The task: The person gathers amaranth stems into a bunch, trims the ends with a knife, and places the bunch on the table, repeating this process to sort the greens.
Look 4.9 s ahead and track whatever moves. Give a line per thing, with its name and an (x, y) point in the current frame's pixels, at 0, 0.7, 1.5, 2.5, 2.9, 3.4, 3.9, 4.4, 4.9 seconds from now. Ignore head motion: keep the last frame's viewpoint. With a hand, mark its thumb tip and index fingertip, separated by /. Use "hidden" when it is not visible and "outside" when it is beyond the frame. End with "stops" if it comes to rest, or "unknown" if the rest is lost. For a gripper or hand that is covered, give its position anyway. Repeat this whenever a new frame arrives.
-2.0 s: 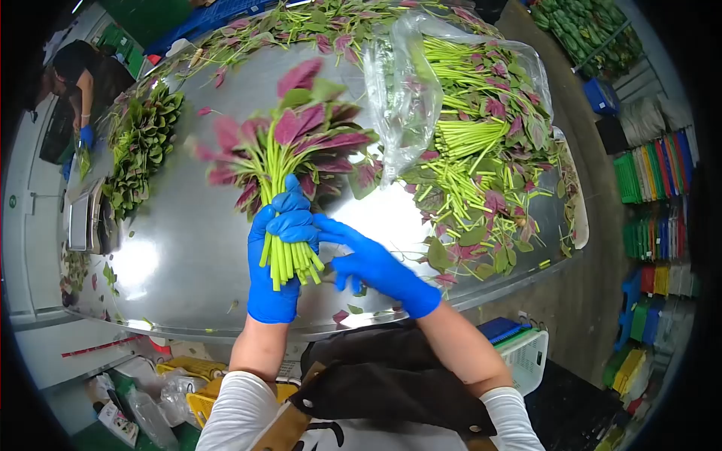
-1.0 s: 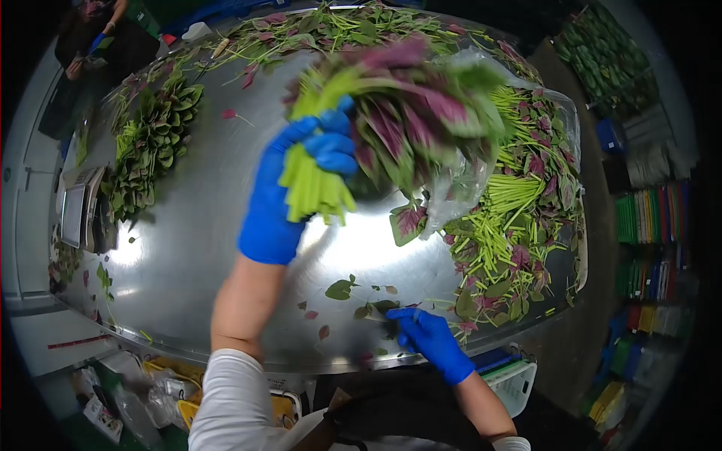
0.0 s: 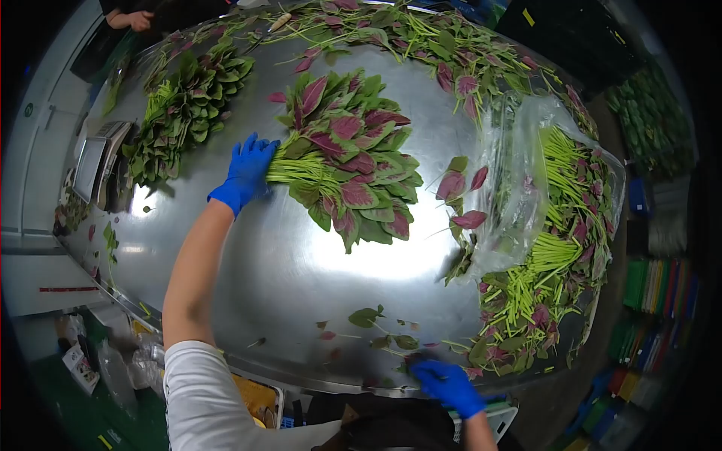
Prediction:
left hand: (267, 173)/(276, 143) (261, 148)/(261, 145) (266, 180)/(270, 170) (350, 336)/(331, 300) (423, 389)/(442, 356) (545, 330)/(559, 309) (579, 247)/(587, 226) (573, 253)/(580, 236) (585, 245)/(591, 220)
right hand: (422, 377)/(418, 365) (334, 229)/(315, 189) (313, 183)/(302, 148) (370, 314)/(364, 286) (442, 363)/(442, 344) (572, 323)/(583, 306) (584, 211)/(594, 185) (576, 189)/(578, 162) (590, 182)/(591, 165)

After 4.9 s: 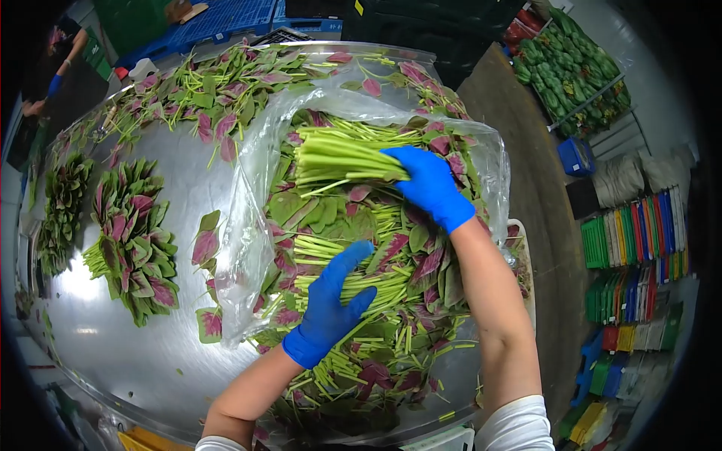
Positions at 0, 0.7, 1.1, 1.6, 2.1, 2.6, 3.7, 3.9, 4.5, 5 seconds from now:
long-stemmed amaranth bunch: (389, 167) (379, 174) (407, 147) (383, 160) (434, 151) (425, 151) (410, 150) (425, 146) (486, 165) (528, 182)
left hand: (373, 289)/(366, 249) (347, 177)/(347, 160) (360, 199)/(349, 168) (359, 163)/(357, 144) (368, 182)/(355, 142) (360, 161)/(353, 131) (387, 137)/(385, 115) (353, 113)/(326, 84) (370, 185)/(346, 146) unknown
right hand: (396, 178)/(387, 153) (365, 203)/(361, 141) (389, 158)/(396, 133) (368, 173)/(369, 134) (408, 149)/(410, 128) (397, 152)/(399, 128) (389, 149)/(389, 107) (401, 134)/(414, 97) (465, 141)/(476, 121) (549, 152)/(556, 129)

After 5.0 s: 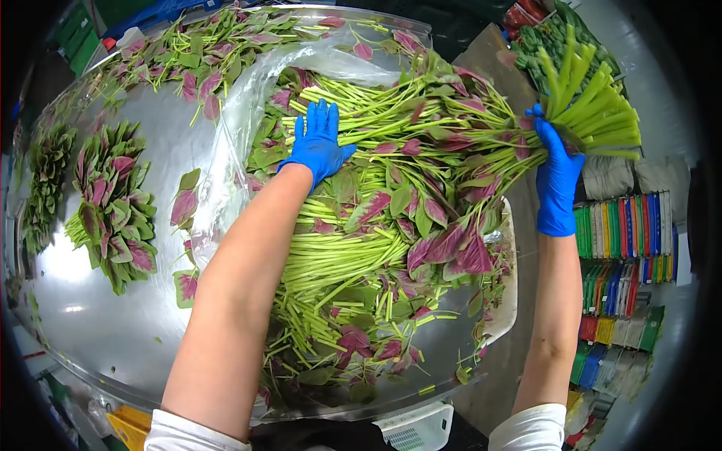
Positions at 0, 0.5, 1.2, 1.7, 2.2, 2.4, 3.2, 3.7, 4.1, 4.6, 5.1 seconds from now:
long-stemmed amaranth bunch: (519, 152) (530, 151) (648, 254) (644, 390) outside outside (170, 387) (135, 437) outside (223, 444) (209, 447)
right hand: (543, 121)/(550, 101) (581, 120)/(583, 105) unknown

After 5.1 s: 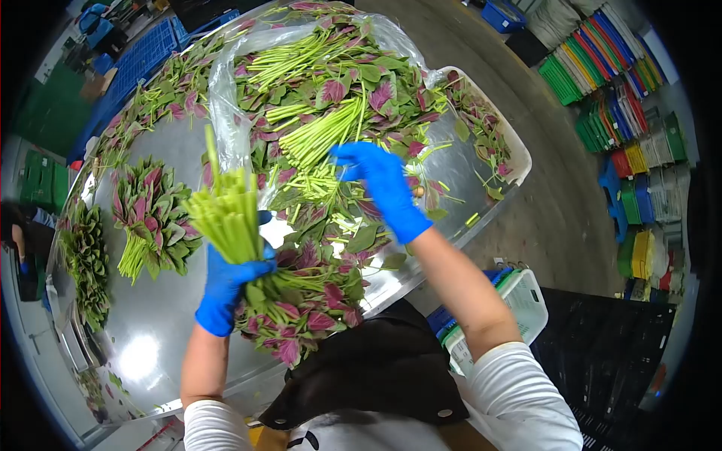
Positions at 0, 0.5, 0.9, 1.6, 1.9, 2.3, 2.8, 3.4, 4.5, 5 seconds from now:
long-stemmed amaranth bunch: (265, 276) (276, 283) (270, 283) (294, 281) (301, 284) (308, 301) (239, 293) (283, 321) (288, 294) (283, 309)
small knife: (411, 189) (406, 193) (435, 204) (323, 242) (330, 237) (401, 237) (401, 230) (401, 223) stops
left hand: (271, 268)/(263, 219) (283, 266)/(282, 231) (276, 267)/(280, 232) (311, 271)/(313, 236) (320, 271)/(322, 244) (331, 274)/(332, 248) (207, 281)/(201, 217) (257, 316)/(276, 307) (294, 309)/(297, 298) (268, 306)/(282, 293)
right hand: (349, 161)/(339, 148) (400, 203)/(400, 192) (433, 206)/(436, 181) (350, 249)/(342, 237) (354, 243)/(347, 233) (400, 239)/(400, 228) (318, 284)/(296, 196) (280, 312)/(270, 311) (306, 297)/(285, 299) (291, 303)/(276, 305)

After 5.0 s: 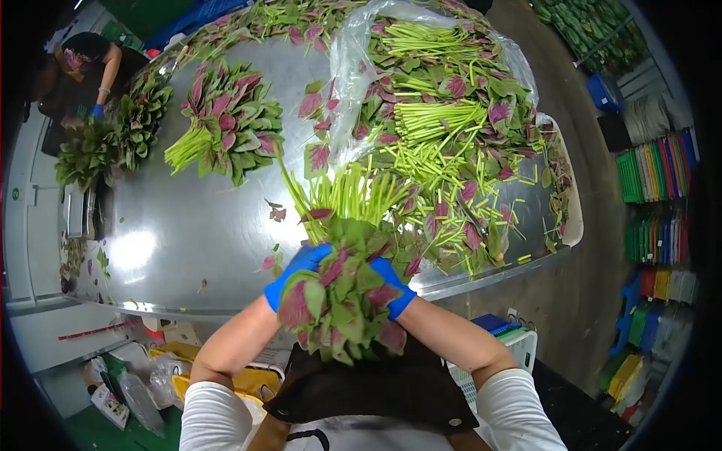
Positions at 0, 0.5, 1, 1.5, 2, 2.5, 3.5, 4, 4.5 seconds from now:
long-stemmed amaranth bunch: (344, 259) (301, 309) (322, 310) (324, 310) (319, 313) (324, 315) (329, 324) (332, 324) (343, 323)
left hand: (336, 248)/(351, 243) (287, 335)/(304, 290) (302, 342)/(312, 311) (302, 345)/(315, 325) (300, 343)/(314, 323) (310, 339)/(322, 314) (327, 348)/(347, 317) (327, 349)/(343, 314) (333, 357)/(349, 317)
right hand: (354, 257)/(336, 253) (308, 357)/(310, 312) (437, 251)/(425, 244) (383, 308)/(366, 294) (453, 237)/(448, 214) (421, 222)/(425, 186) (352, 295)/(341, 282) (386, 241)/(381, 237) (394, 233)/(374, 235)

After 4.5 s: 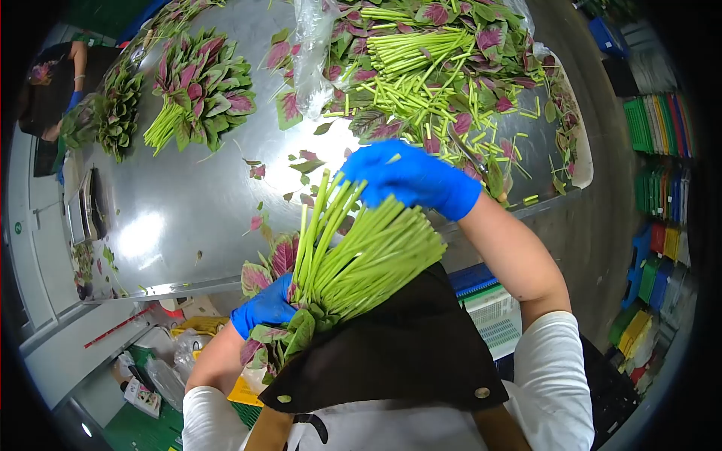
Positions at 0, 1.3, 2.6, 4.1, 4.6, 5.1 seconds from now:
long-stemmed amaranth bunch: (325, 282) (323, 276) (305, 288) (315, 177) (311, 179) (319, 185)
left hand: (315, 320)/(332, 273) (298, 313)/(321, 264) (289, 243)/(315, 202) (342, 247)/(339, 222) (324, 258)/(325, 235) (335, 247)/(337, 231)
right hand: (363, 176)/(343, 180) (451, 125)/(424, 134) (381, 309)/(360, 271) (351, 250)/(350, 221) (354, 260)/(343, 226) (346, 252)/(343, 228)

